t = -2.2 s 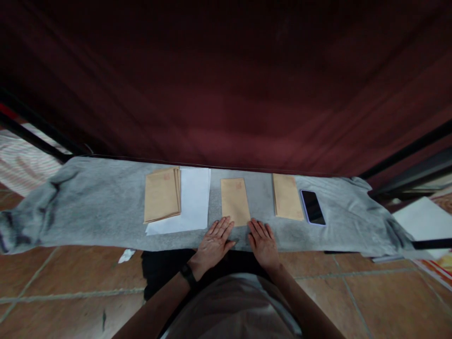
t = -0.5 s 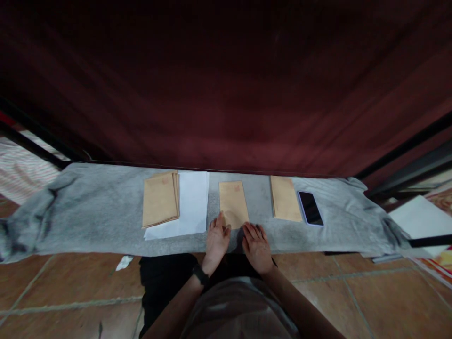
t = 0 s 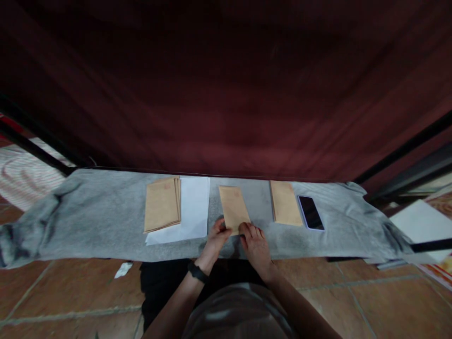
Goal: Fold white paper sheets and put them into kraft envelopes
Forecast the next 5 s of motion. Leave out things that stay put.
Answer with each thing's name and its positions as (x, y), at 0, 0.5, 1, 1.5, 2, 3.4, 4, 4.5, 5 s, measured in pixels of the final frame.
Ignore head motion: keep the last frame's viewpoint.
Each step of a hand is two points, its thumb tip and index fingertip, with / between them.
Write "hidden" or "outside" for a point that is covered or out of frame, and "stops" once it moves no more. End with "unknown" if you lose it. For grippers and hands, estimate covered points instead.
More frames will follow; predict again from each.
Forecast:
kraft envelope: (234, 209) (241, 201) (238, 211) (235, 208) stops
left hand: (232, 229)/(229, 221) (245, 229)/(243, 223) (238, 231)/(236, 226) (228, 230)/(224, 218) (241, 240)/(245, 224) (247, 209)/(243, 195) (247, 202)/(243, 190) (243, 203)/(244, 194) (244, 221)/(247, 211)
right hand: (244, 237)/(240, 225) (255, 222)/(251, 223) (253, 229)/(253, 225) (242, 245)/(238, 232) stops

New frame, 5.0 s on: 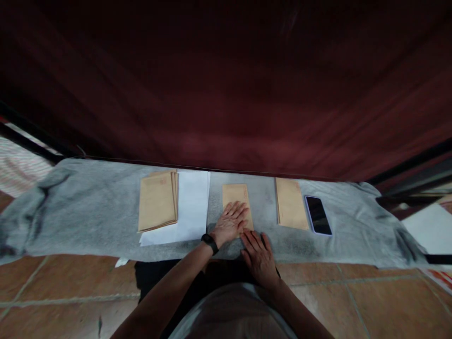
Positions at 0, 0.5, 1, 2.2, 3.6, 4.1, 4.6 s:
kraft envelope: (237, 207) (237, 207) (237, 209) (235, 214) (244, 208) (297, 195) (293, 202)
left hand: (246, 223)/(250, 212) (244, 248)/(245, 229) (236, 239)/(241, 228) (243, 254)/(247, 246) (243, 237)/(242, 230) (245, 244)/(250, 240) (238, 253)/(243, 250)
right hand: (244, 250)/(241, 235) (251, 245)/(251, 229) (253, 235)/(251, 227) (247, 237)/(246, 237) (250, 248)/(247, 228) (299, 221)/(298, 228) (296, 221)/(298, 228)

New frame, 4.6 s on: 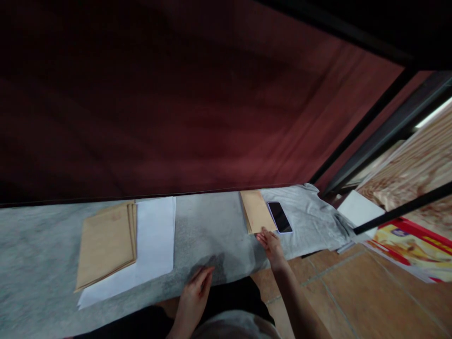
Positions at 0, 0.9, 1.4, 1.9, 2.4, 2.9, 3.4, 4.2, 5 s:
white paper sheet: (145, 243) (145, 243) (146, 238) (147, 231) (146, 236) (153, 241) (201, 237) (206, 234) (206, 231)
left hand: (210, 276)/(216, 271) (176, 272)/(168, 257) (159, 272)/(165, 264) (149, 268)/(140, 281) (141, 269)/(132, 284) (175, 271)/(182, 262) (220, 278)/(223, 272) (216, 272)/(218, 259) (214, 272)/(214, 257)
right hand: (262, 227)/(265, 234) (254, 237)/(254, 239) (252, 239)/(251, 241) (252, 239)/(251, 241) (252, 238)/(251, 241) (251, 239)/(250, 242) (223, 247)/(222, 248) unknown

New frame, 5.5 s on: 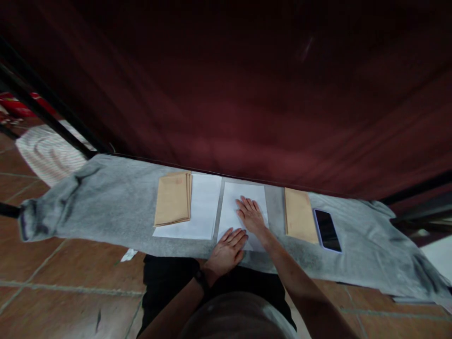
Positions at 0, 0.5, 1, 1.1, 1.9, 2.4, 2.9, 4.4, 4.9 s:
left hand: (243, 252)/(249, 239) (240, 251)/(248, 239) (240, 251)/(249, 239) (240, 251)/(249, 239) (239, 253)/(248, 238) (240, 250)/(242, 235) (247, 228)/(250, 214) (237, 193)/(233, 183) (240, 242)/(240, 224)
right hand: (239, 212)/(237, 202) (231, 208)/(228, 200) (241, 198)/(240, 190) (244, 198)/(244, 189) (247, 244)/(244, 228) (253, 257)/(249, 240) (249, 227)/(248, 213) (261, 195)/(266, 188) (250, 239)/(251, 224)

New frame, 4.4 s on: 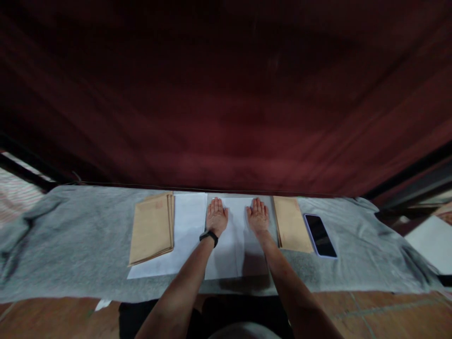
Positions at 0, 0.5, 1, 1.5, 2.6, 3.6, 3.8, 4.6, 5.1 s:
left hand: (225, 209)/(220, 199) (233, 267)/(231, 246) (218, 282)/(222, 262) (212, 286)/(220, 282) (212, 244)/(210, 244) (213, 236)/(211, 235) (213, 236)/(210, 234) (232, 241)/(226, 226) (227, 243)/(226, 226)
right hand: (250, 208)/(255, 199) (243, 261)/(243, 243) (258, 271)/(260, 250) (266, 279)/(258, 267) (261, 239)/(260, 243) (246, 237)/(246, 223) (241, 240)/(242, 226) (250, 238)/(253, 224) (232, 232)/(233, 220)

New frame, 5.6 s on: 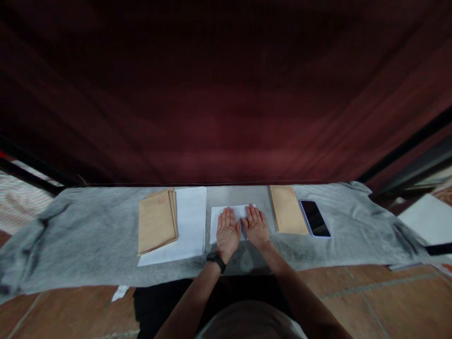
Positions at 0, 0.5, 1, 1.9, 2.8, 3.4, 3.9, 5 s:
left hand: (236, 223)/(231, 211) (233, 217)/(227, 207) (227, 224)/(221, 212) (230, 230)/(227, 217) (242, 221)/(236, 209) (226, 221)/(220, 210) (226, 222)/(219, 210) (231, 228)/(228, 216)
right hand: (245, 220)/(247, 208) (245, 220)/(247, 208) (244, 220)/(247, 208) (237, 225)/(238, 213) (250, 226)/(252, 213) (248, 223)/(251, 211) (233, 221)/(234, 210) (257, 228)/(258, 217)

